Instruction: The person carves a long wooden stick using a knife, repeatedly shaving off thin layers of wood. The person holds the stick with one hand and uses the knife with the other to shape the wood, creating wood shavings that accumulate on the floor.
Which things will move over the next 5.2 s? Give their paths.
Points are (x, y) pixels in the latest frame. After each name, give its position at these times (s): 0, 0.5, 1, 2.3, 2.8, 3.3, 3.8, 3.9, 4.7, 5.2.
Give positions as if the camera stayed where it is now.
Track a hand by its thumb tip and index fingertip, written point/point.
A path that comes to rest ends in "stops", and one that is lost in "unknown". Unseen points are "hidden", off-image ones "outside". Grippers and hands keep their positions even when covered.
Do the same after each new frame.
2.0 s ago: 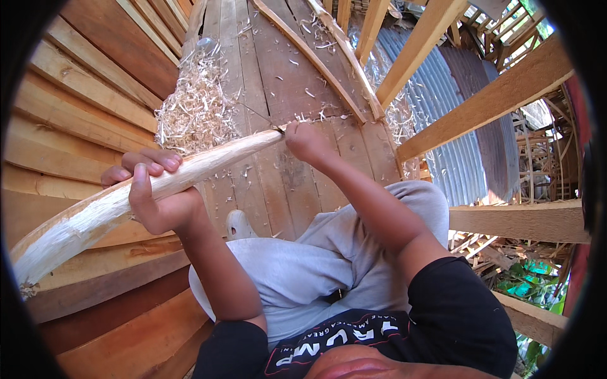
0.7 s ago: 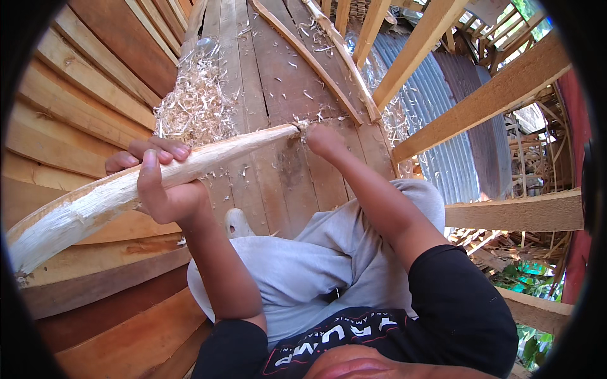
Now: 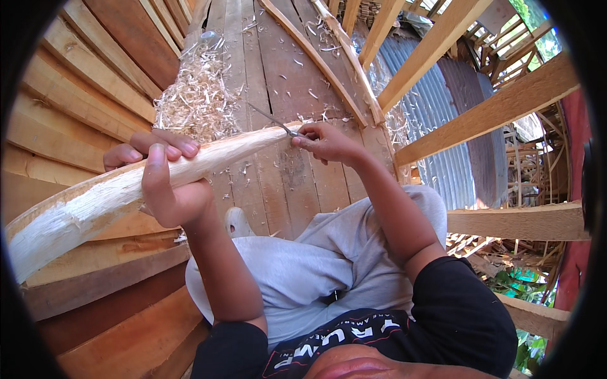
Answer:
long peeled pale wooden stick: (175, 171) (179, 165) (175, 170) (148, 190) (173, 227) (164, 245) (143, 221) (145, 224) (145, 284) (137, 265)
knife with dark handle: (285, 128) (296, 125) (287, 128) (321, 119) (313, 121) (313, 117) (347, 127) (347, 120) (349, 132) (349, 132)
left hand: (155, 151)/(133, 148) (159, 142)/(137, 143) (153, 151)/(133, 148) (168, 157)/(141, 156) (143, 214)/(110, 199) (125, 231)/(97, 218) (110, 208)/(88, 204) (113, 211)/(88, 204) (91, 296)/(63, 263) (88, 276)/(63, 243)
right hand: (294, 141)/(300, 146) (305, 128)/(309, 141) (300, 127)/(300, 137) (329, 122)/(331, 117) (331, 124)/(330, 119) (326, 130)/(330, 122) (361, 141)/(364, 132) (355, 125)/(360, 119) (308, 132)/(317, 116) (311, 124)/(315, 114)

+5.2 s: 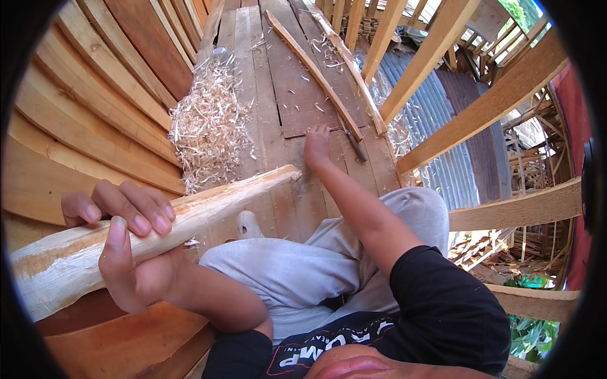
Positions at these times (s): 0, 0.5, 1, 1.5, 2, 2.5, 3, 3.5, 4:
long peeled pale wooden stick: (161, 228) (146, 234) (144, 224) (163, 179) (166, 180) (160, 178) (155, 188) (147, 244) (148, 258)
left hand: (112, 232)/(90, 203) (109, 228)/(89, 201) (110, 225)/(92, 198) (133, 183)/(119, 160) (130, 174)/(114, 157) (130, 172)/(115, 155) (130, 175)/(114, 159) (111, 223)/(95, 195) (96, 252)/(78, 212)
right hand: (312, 137)/(316, 127) (277, 94)/(288, 90) (299, 110)/(311, 97) (285, 90)/(294, 74) (295, 94)/(301, 83) (314, 95)/(310, 92) (295, 103)/(303, 94) (302, 130)/(318, 121) (296, 145)/(315, 133)

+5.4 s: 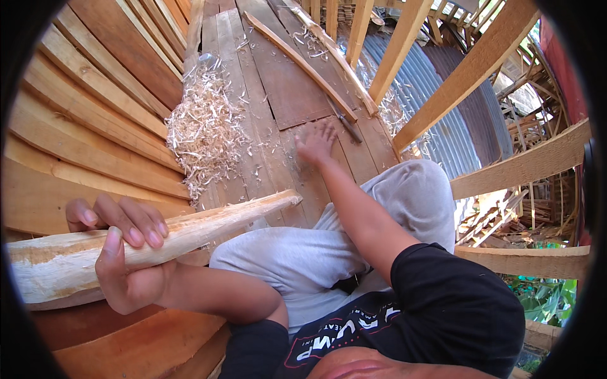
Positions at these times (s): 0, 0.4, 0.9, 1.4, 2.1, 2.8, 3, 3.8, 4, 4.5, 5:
long peeled pale wooden stick: (161, 244) (161, 240) (162, 229) (165, 229) (158, 204) (139, 187) (123, 192) (110, 208) (131, 205) (193, 204) (198, 185)
left hand: (109, 240)/(94, 210) (110, 239)/(91, 202) (111, 233)/(97, 203) (111, 233)/(95, 200) (125, 200)/(113, 170) (144, 166)/(125, 151) (147, 169)/(127, 161) (161, 186)/(137, 174) (168, 177)/(142, 168) (187, 176)/(156, 164) (186, 158)/(155, 153)
right hand: (296, 139)/(304, 123) (285, 140)/(294, 122) (272, 147)/(295, 129) (274, 151)/(294, 132) (261, 124)/(282, 107) (267, 118)/(273, 98) (279, 136)/(279, 115) (328, 114)/(309, 100) (346, 108)/(332, 86) (345, 92)/(330, 62) (342, 82)/(336, 71)

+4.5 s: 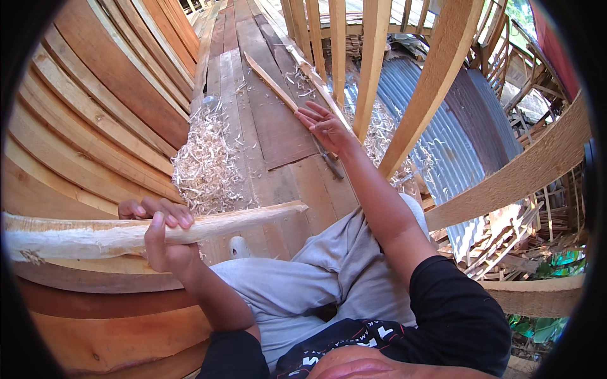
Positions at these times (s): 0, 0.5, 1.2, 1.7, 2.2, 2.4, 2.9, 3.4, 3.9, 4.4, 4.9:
long peeled pale wooden stick: (161, 232) (168, 221) (167, 207) (150, 177) (150, 169) (156, 171) (169, 177) (173, 183) (180, 181) (178, 184) (176, 185)
knife with dark handle: (326, 157) (326, 157) (311, 158) (299, 158) (275, 176) (271, 168) (267, 154) (281, 169) (269, 167) (266, 167) (256, 170)
left hand: (157, 215)/(141, 207) (159, 204)/(142, 199) (172, 188)/(157, 185) (179, 160)/(169, 163) (169, 149)/(149, 148) (162, 153)/(145, 147) (157, 163)/(155, 155) (164, 180)/(165, 183) (173, 180)/(173, 178) (169, 181)/(170, 180) (162, 177)/(165, 177)
right hand: (319, 133)/(306, 104) (322, 122)/(318, 110) (329, 157)/(329, 154) (306, 163)/(312, 163) (284, 184)/(288, 187) (278, 172)/(282, 174) (275, 167)/(278, 163) (278, 168)/(291, 181) (284, 165)/(289, 177) (278, 163)/(286, 177) (275, 166)/(282, 180)

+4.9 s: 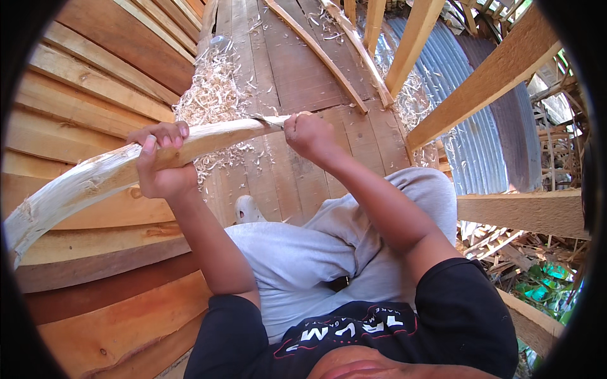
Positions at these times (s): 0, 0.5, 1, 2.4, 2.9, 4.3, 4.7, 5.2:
long peeled pale wooden stick: (166, 152) (166, 165) (176, 153) (171, 152) (168, 153) (176, 152) stops
knife with dark handle: (269, 123) (278, 124) (300, 118) (299, 119) (303, 117) hidden hidden (296, 121)
left hand: (148, 144)/(152, 144) (174, 160)/(171, 155) (163, 157)/(164, 152) (158, 155)/(160, 150) (153, 156)/(152, 154) (165, 170)/(161, 167) stops
right hand: (292, 118)/(300, 135) (288, 120)/(295, 130) (311, 122)/(316, 128) (304, 119)/(310, 128) (315, 111)/(324, 123) (308, 117)/(314, 127) (305, 120)/(311, 129) (316, 108)/(323, 122)

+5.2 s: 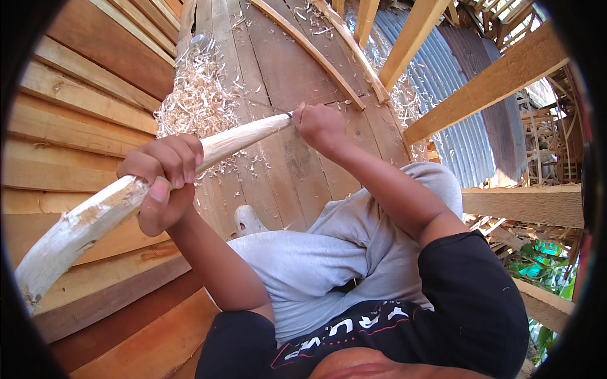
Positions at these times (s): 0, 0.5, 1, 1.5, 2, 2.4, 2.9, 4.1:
long peeled pale wooden stick: (174, 165) (174, 167) (156, 167) (168, 166) (171, 168) (169, 167) (151, 175) (136, 181)
knife with dark handle: (289, 116) (315, 102) (313, 94) (296, 102) (307, 105) (337, 97) (296, 103) (273, 118)
left hand: (157, 184)/(155, 180) (160, 182)/(157, 174) (168, 177)/(169, 164) (167, 188)/(166, 177) (168, 191)/(168, 183) (169, 190)/(168, 179) (147, 170)/(155, 165) (157, 142)/(156, 146)
right hand: (311, 102)/(317, 117) (318, 91)/(329, 94) (322, 95)/(329, 110) (303, 100)/(321, 114) (304, 101)/(322, 114) (364, 59)/(351, 70) (302, 107)/(314, 120) (288, 122)/(289, 126)

